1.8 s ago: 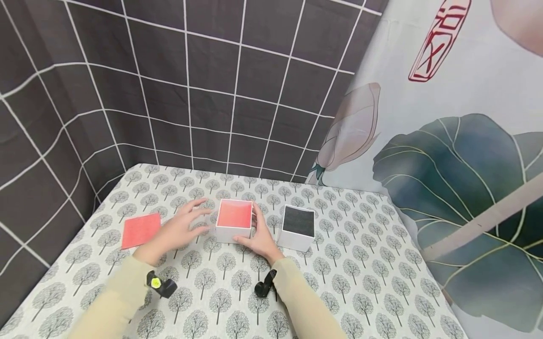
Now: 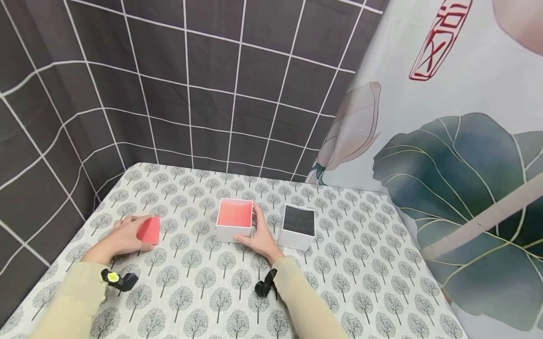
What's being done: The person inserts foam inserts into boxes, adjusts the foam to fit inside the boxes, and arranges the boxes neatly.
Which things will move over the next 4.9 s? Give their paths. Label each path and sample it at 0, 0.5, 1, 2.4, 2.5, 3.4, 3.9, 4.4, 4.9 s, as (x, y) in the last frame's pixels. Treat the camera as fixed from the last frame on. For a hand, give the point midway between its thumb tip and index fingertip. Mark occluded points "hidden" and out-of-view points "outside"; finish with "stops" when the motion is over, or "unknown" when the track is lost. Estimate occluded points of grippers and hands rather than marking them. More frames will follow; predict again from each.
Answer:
red square foam insert: (148, 231) (151, 227) (169, 220) (221, 209) (224, 208) (241, 210) (243, 210) (244, 212) (245, 214)
left hand: (153, 233) (155, 230) (173, 220) (226, 209) (229, 209) (245, 211) (247, 211) stops

